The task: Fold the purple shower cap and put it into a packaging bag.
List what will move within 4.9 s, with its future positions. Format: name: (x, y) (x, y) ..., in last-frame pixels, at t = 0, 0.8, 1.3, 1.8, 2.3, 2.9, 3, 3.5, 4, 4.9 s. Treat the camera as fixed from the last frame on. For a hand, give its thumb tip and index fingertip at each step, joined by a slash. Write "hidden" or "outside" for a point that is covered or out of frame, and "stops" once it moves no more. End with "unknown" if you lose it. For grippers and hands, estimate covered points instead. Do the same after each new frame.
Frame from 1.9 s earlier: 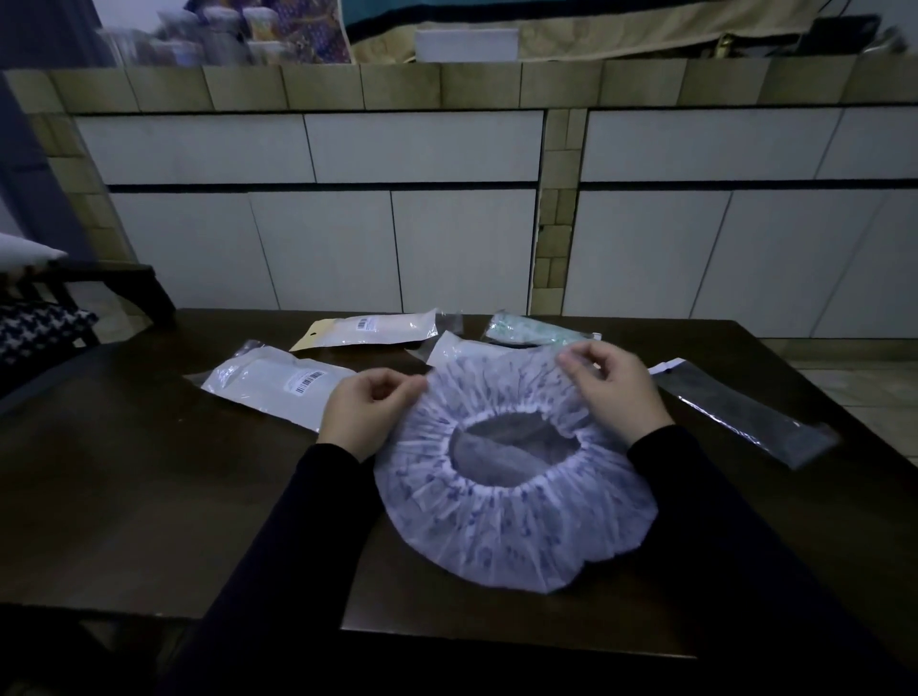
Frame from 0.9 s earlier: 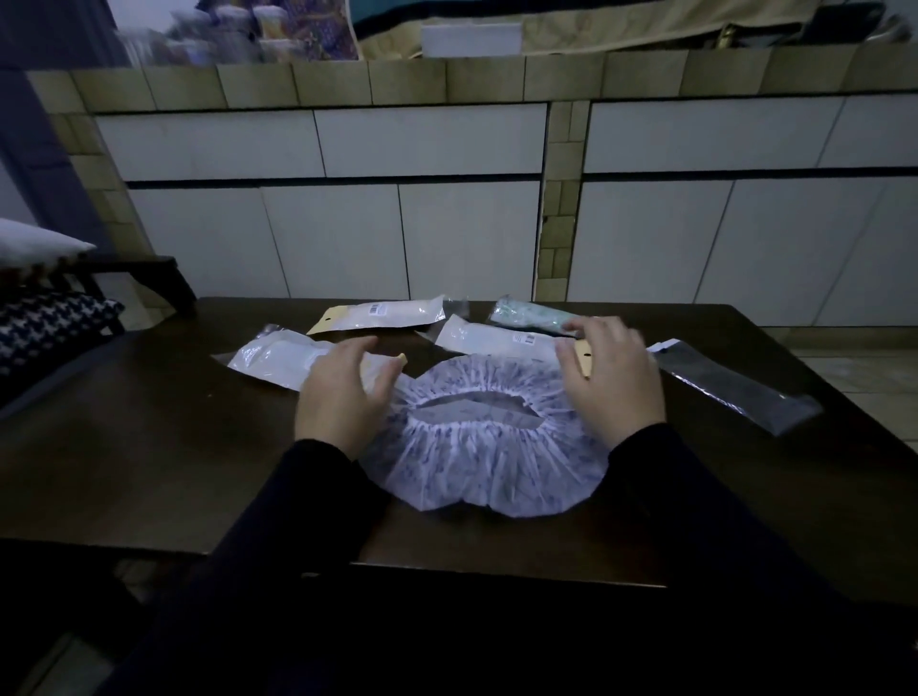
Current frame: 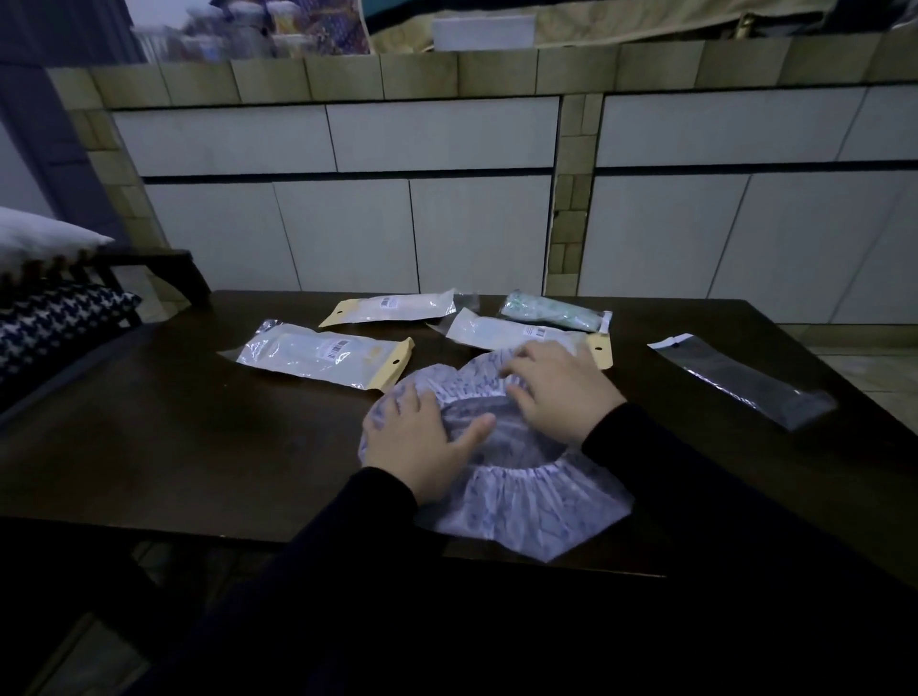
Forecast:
purple patterned shower cap: (495, 452) (507, 446) (500, 445) (493, 433) (501, 402) (484, 397) (478, 395) (469, 399) (461, 407) (461, 407)
left hand: (490, 417)/(431, 385) (488, 444)/(443, 377) (466, 473)/(457, 461) (418, 521)/(440, 455) (422, 393)/(424, 405) (405, 382)/(397, 388) (402, 382)/(397, 380) (400, 389)/(402, 364) (473, 408)/(460, 366) (418, 409)/(419, 374)
right hand: (499, 379)/(498, 365) (512, 410)/(513, 380) (568, 465)/(570, 456) (595, 482)/(579, 472) (582, 355)/(588, 389) (548, 356)/(567, 376) (542, 359)/(554, 373) (523, 349)/(535, 336) (473, 404)/(468, 371) (499, 399)/(487, 379)

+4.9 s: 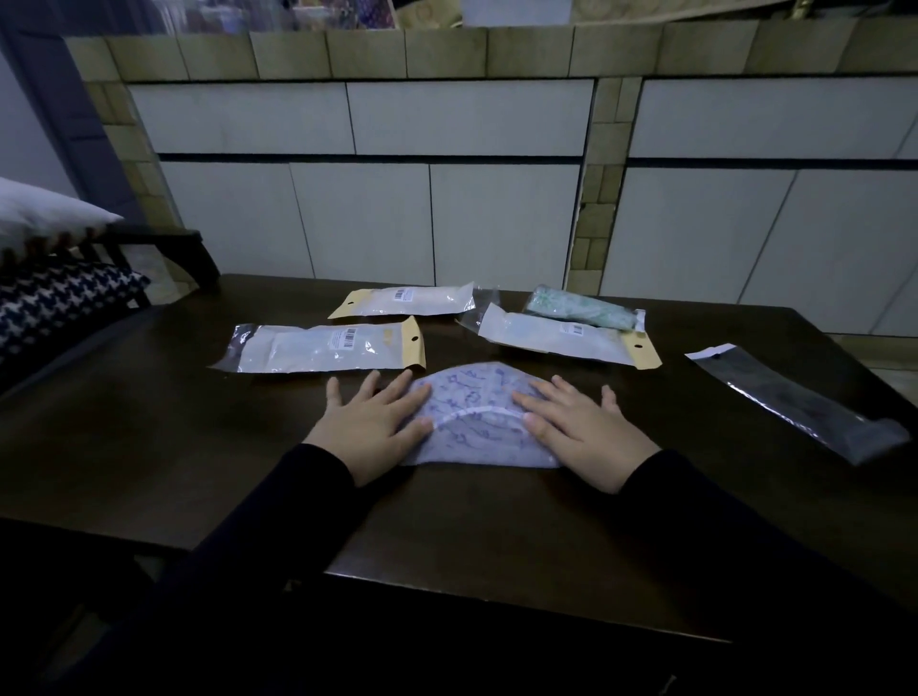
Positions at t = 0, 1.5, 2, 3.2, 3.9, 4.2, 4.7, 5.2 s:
purple patterned shower cap: (478, 416) (513, 447) (509, 442) (504, 427) (506, 421) (507, 416) stops
left hand: (430, 416)/(433, 376) (434, 486)/(484, 482) (452, 512)/(452, 519) (468, 459)/(465, 445) (475, 472)/(461, 473) (474, 438)/(470, 438) (475, 449)/(470, 448) (475, 456)/(464, 455)
right hand: (520, 411)/(507, 386) (504, 515)/(506, 490) (512, 536)/(509, 510) (513, 473)/(543, 501) (514, 463)/(519, 473) (513, 437)/(531, 446) (512, 465)/(515, 447) (528, 451)/(544, 462)

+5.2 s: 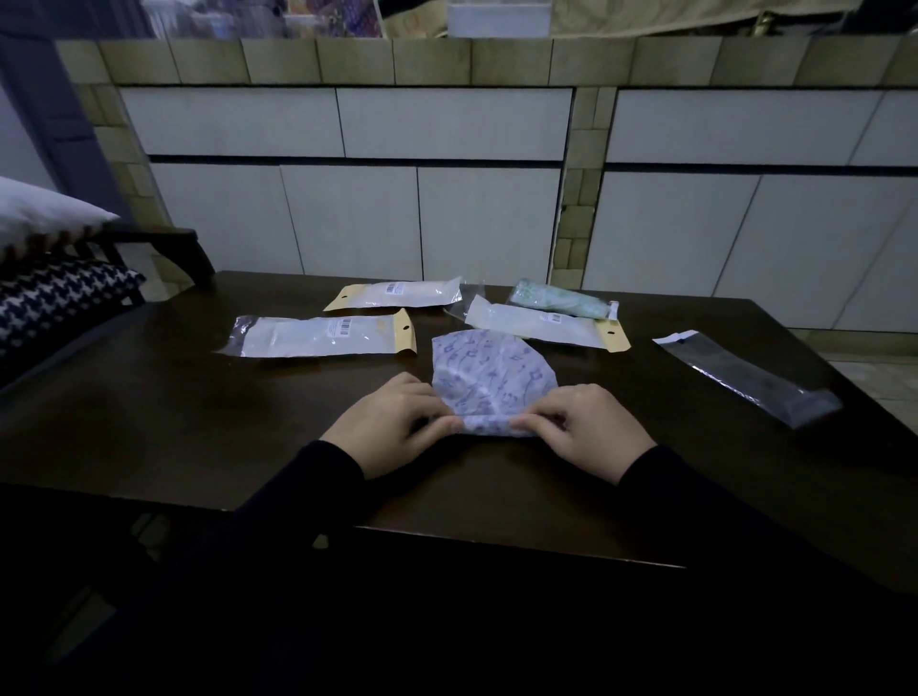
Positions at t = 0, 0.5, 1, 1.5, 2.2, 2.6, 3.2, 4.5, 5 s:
left hand: (463, 422)/(453, 426) (456, 398)/(460, 398) (478, 415)/(468, 409) (472, 417)/(466, 401) (469, 391)/(462, 386) (473, 393)/(473, 387) (479, 392)/(478, 387) (478, 373)/(472, 373) (472, 385)/(497, 360)
right hand: (510, 419)/(525, 431) (513, 403)/(527, 407) (512, 409)/(500, 401) (505, 412)/(504, 401) (507, 385)/(518, 380) (511, 391)/(500, 382) (512, 389)/(520, 397) (521, 374)/(513, 371) (525, 384)/(505, 368)

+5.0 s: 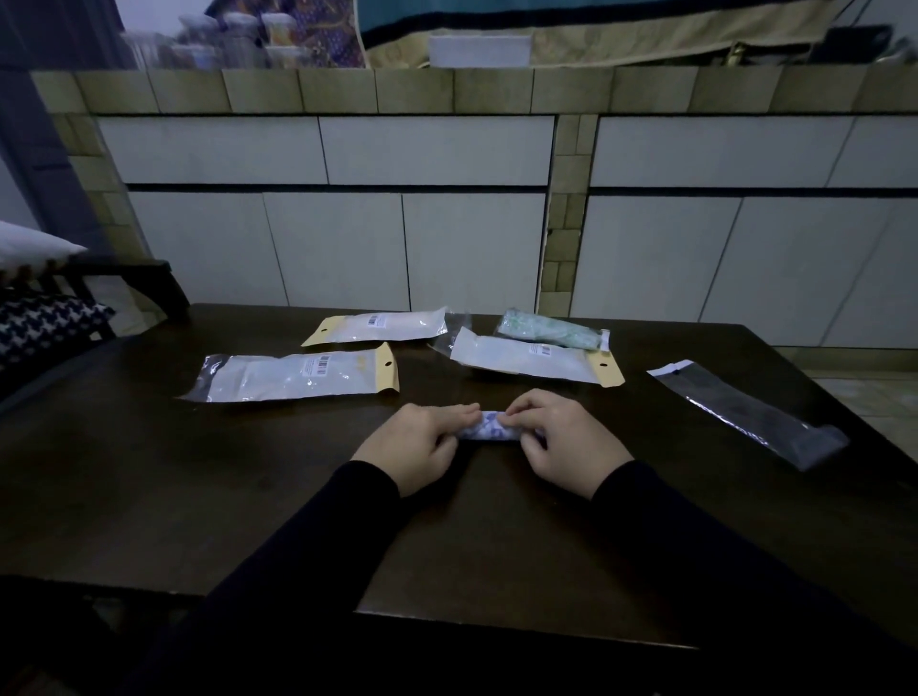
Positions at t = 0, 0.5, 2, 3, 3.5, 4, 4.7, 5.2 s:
purple patterned shower cap: (489, 426) (495, 427) (545, 403) (552, 408) (569, 431) (541, 461) (547, 464) (541, 457)
clear plastic bag with white strip: (746, 413) (746, 413) (726, 421) (662, 433) (664, 432) (661, 433) (634, 457) (644, 458)
left hand: (458, 429)/(484, 401) (475, 445)/(479, 409) (521, 412)/(518, 392) (524, 424)/(520, 387) (532, 452)/(537, 425) (501, 486)/(514, 451) (507, 488)/(541, 454) (492, 477)/(524, 455)
right hand: (515, 427)/(493, 409) (528, 429)/(512, 407) (689, 431)/(661, 421) (613, 476)/(617, 460) (589, 459)/(615, 445) (617, 446)/(613, 440) (564, 447)/(557, 442) (555, 466)/(541, 420)

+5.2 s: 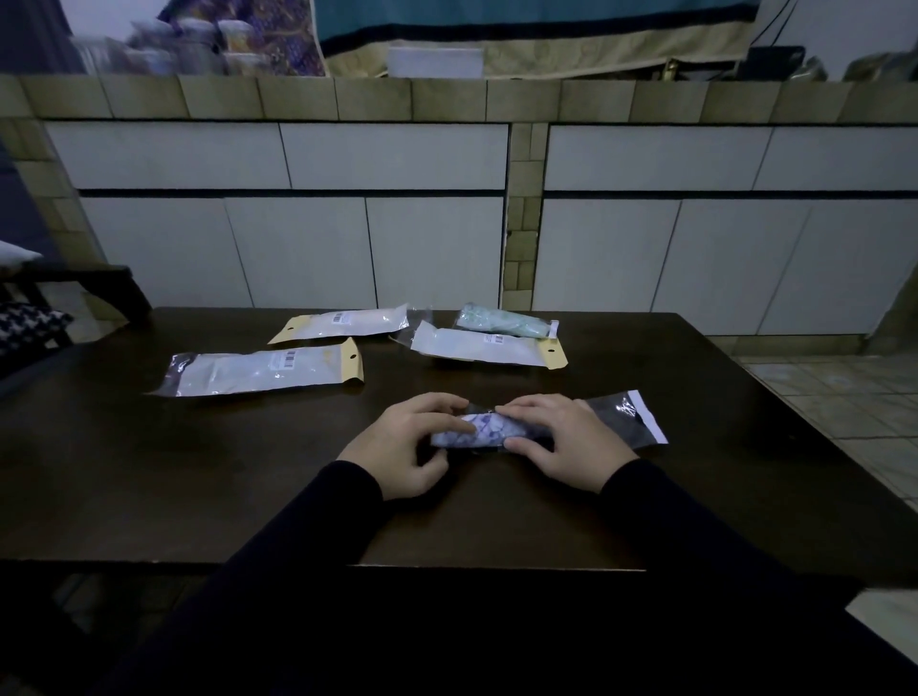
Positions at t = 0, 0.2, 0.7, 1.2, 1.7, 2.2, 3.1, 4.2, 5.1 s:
purple patterned shower cap: (491, 429) (489, 423) (487, 424) (499, 419) (507, 420) (490, 439) (480, 436) (457, 446) (452, 448)
clear plastic bag with white strip: (577, 423) (561, 428) (532, 426) (513, 419) (513, 420) (490, 439) (480, 438) (457, 449) (452, 450)
left hand: (447, 449)/(475, 428) (451, 419)/(458, 392) (435, 413)/(424, 401) (443, 406)/(441, 403) (452, 397)/(453, 395) (438, 398)/(409, 409) (442, 380)/(443, 385) (418, 382)/(421, 366) (412, 381)/(412, 361)
right hand: (502, 436)/(491, 397) (492, 431)/(486, 386) (488, 426)/(486, 392) (489, 424)/(487, 389) (486, 421)/(486, 391) (464, 396)/(470, 382) (440, 374)/(443, 380) (449, 369)/(439, 363) (438, 382)/(437, 380)

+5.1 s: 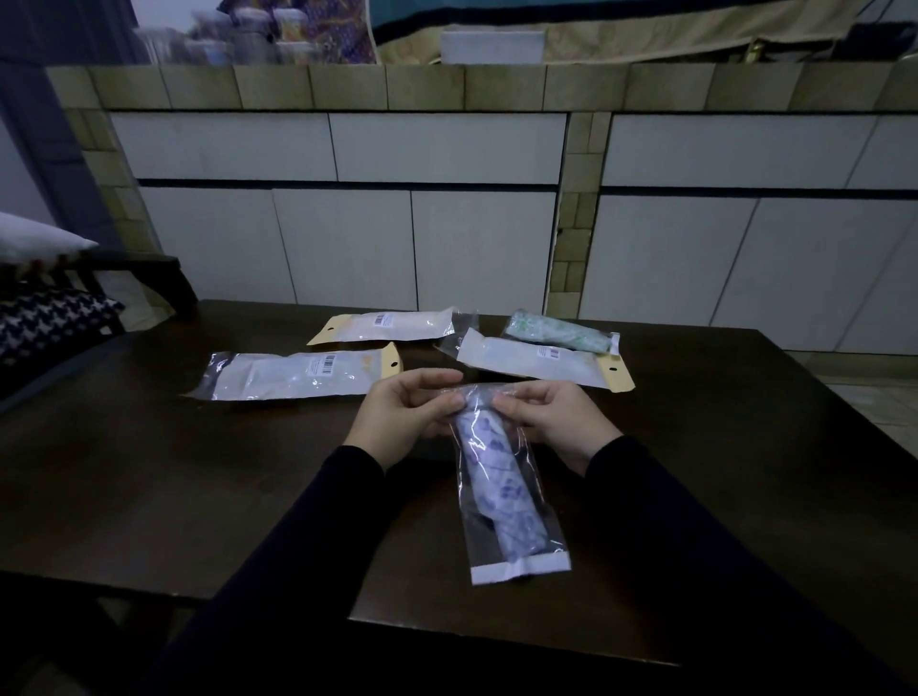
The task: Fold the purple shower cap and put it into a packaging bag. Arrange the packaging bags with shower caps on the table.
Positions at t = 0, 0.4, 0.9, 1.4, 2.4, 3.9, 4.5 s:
purple patterned shower cap: (502, 482) (492, 472) (486, 474) (449, 396) (396, 404) (399, 404) hidden
clear plastic bag with white strip: (502, 485) (493, 472) (488, 474) (449, 396) (396, 404) (399, 404) hidden
white packaging bag with yellow header: (298, 375) (298, 375) (298, 375) (298, 375) (273, 402) (454, 363) (473, 447)
left hand: (461, 403)/(460, 379) (453, 377)/(460, 399) (455, 399)/(450, 395) (347, 385)/(338, 355) (326, 397)/(306, 366) (444, 392)/(432, 355) (439, 369)/(411, 318)
right hand: (489, 404)/(487, 400) (493, 392)/(489, 387) (491, 398)/(482, 399) (472, 332)/(471, 323) (411, 438)/(394, 428) (512, 381)/(512, 358) (500, 383)/(494, 376)

